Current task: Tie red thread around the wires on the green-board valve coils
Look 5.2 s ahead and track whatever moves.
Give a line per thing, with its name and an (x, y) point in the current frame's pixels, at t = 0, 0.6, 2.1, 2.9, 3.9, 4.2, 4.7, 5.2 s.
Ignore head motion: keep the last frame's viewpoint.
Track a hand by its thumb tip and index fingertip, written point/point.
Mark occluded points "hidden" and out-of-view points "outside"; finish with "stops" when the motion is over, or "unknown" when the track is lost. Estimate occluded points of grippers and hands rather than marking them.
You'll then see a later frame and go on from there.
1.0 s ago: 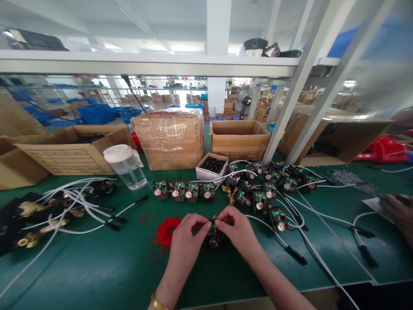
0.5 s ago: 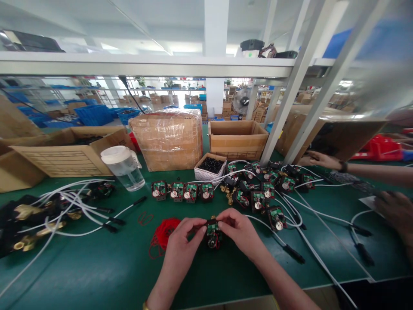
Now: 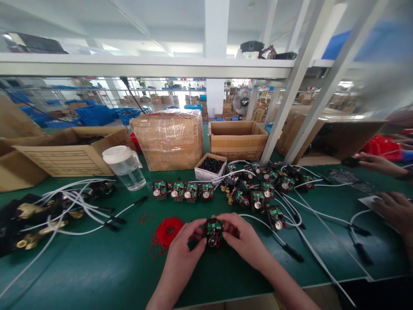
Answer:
small black plastic cap: hidden hidden hidden (230, 228) (227, 230) (223, 233) (222, 235) hidden
left hand: (203, 240)/(205, 222) (205, 244)/(206, 223) (205, 248)/(205, 224) (212, 241)/(210, 220) stops
right hand: (227, 236)/(217, 221) (226, 247)/(217, 220) (205, 168)/(208, 165) (231, 229)/(228, 219) (230, 231)/(228, 227) (226, 237)/(224, 230) (222, 239)/(222, 236) (221, 238)/(221, 239)

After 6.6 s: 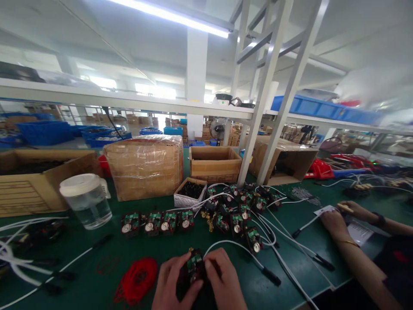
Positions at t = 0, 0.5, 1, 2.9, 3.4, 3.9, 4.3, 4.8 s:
green-board valve assembly with white hose: (196, 266) (222, 240) (249, 213) hidden hidden (259, 227) stops
green-board valve assembly with white hose: hidden hidden hidden outside hidden outside (199, 262) (200, 264)
right hand: (210, 266)/(203, 265) (226, 269)/(212, 244) (281, 235)/(279, 244) unknown

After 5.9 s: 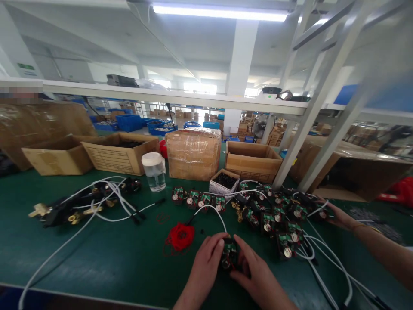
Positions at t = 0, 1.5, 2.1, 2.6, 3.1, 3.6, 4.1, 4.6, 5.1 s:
red thread loop: hidden hidden hidden (172, 237) (204, 227) (224, 244) (231, 254) stops
left hand: (221, 240)/(228, 237) (181, 251)/(183, 251) (173, 230)/(176, 229) (173, 222)/(175, 227) (201, 221)/(198, 227) (222, 236)/(219, 237) (227, 250)/(225, 251) (225, 257)/(227, 261) (225, 257)/(227, 263)
right hand: (237, 274)/(233, 238) (240, 277)/(240, 240) (241, 270)/(239, 243) (242, 269)/(239, 241) (243, 245)/(237, 241) (231, 252)/(231, 251) (236, 256)/(235, 257) (235, 259)/(234, 255) (239, 259)/(239, 263)

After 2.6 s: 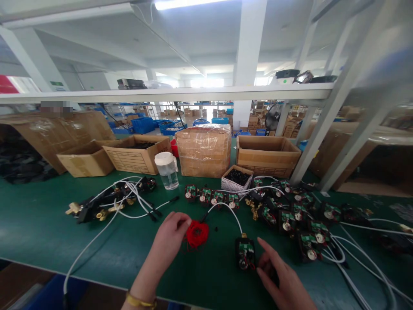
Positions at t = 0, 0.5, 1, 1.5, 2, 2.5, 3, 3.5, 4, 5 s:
red thread loop: (188, 234) (218, 226) (240, 244) (248, 254) (246, 257) (249, 257) (247, 257) (246, 245) (248, 241) (247, 240)
left hand: (188, 220)/(190, 224) (215, 221)/(212, 226) (238, 236)/(235, 237) (244, 250)/(242, 250) (242, 257)/(244, 261) (242, 257)/(244, 263) (242, 259)/(244, 265) (240, 243)/(241, 249) (240, 241)/(243, 244) (239, 241)/(240, 240)
right hand: (261, 269)/(256, 240) (262, 246)/(254, 241) (249, 253)/(248, 252) (254, 257)/(253, 258) (253, 259)/(251, 256) (257, 260)/(258, 264) (255, 260)/(255, 264) (253, 249)/(253, 254) (254, 244)/(252, 247) (257, 246)/(253, 242)

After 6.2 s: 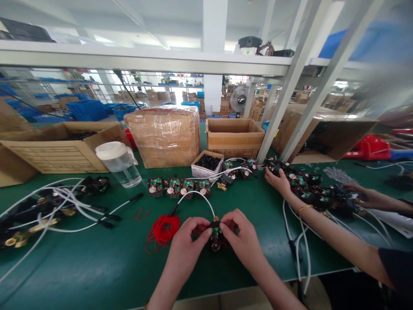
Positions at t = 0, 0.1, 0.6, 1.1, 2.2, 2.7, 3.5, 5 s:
left hand: (208, 229)/(209, 226) (209, 229)/(209, 227) (212, 226)/(210, 227) (209, 229)/(211, 227) (212, 249)/(210, 226) stops
right hand: (224, 224)/(223, 227) (223, 224)/(223, 227) (220, 224)/(220, 225) (224, 226)/(220, 224) (229, 249)/(220, 223) (228, 219)/(222, 201) (205, 164)/(208, 160) (235, 235)/(235, 232)

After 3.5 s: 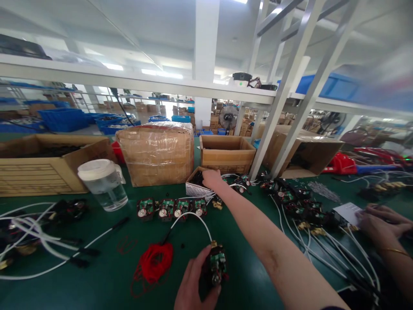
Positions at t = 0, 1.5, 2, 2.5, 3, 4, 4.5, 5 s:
green-board valve assembly with white hose: (217, 264) (217, 263) (217, 263) (218, 262) (218, 263) (212, 268) (222, 264) (233, 261)
right hand: (200, 181)/(203, 178) (239, 263)/(239, 259) (248, 251)/(242, 253) (245, 258)/(239, 253) (238, 261)/(233, 256) (225, 266)/(222, 274) (208, 239)/(209, 230) (224, 184)/(220, 190)

